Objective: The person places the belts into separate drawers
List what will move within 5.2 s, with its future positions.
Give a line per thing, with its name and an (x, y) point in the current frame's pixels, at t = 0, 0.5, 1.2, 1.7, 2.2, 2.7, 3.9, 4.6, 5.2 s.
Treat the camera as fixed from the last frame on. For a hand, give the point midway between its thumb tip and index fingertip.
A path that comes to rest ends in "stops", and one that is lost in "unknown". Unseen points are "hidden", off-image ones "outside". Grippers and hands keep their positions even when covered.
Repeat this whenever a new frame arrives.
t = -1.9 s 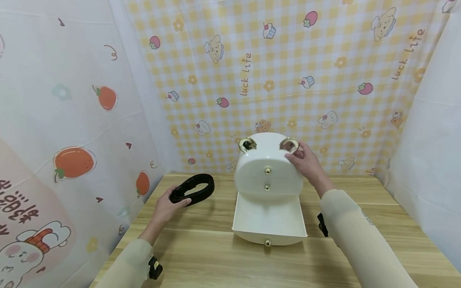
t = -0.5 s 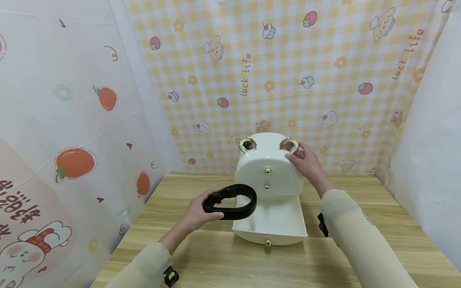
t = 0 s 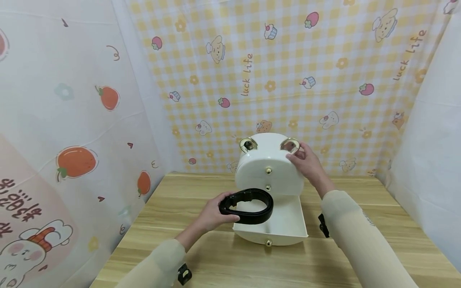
coiled black belt: (246, 206) (258, 209) (272, 213) (274, 215) (273, 216) (272, 218) stops
left hand: (235, 206) (248, 208) (261, 212) (264, 214) (266, 215) (263, 215) (265, 218) (257, 210) (258, 230)

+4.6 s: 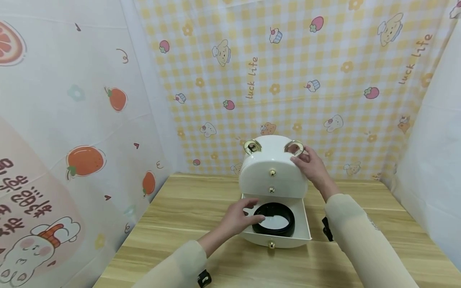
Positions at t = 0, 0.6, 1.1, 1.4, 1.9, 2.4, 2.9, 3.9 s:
white drawer with gold knob: (273, 225) (273, 225) (273, 225) (273, 225) (273, 225) (273, 225) (274, 222) (273, 210)
left hand: (260, 211) (262, 231) (266, 246) (268, 251) (269, 250) (271, 250) (272, 246) (270, 223)

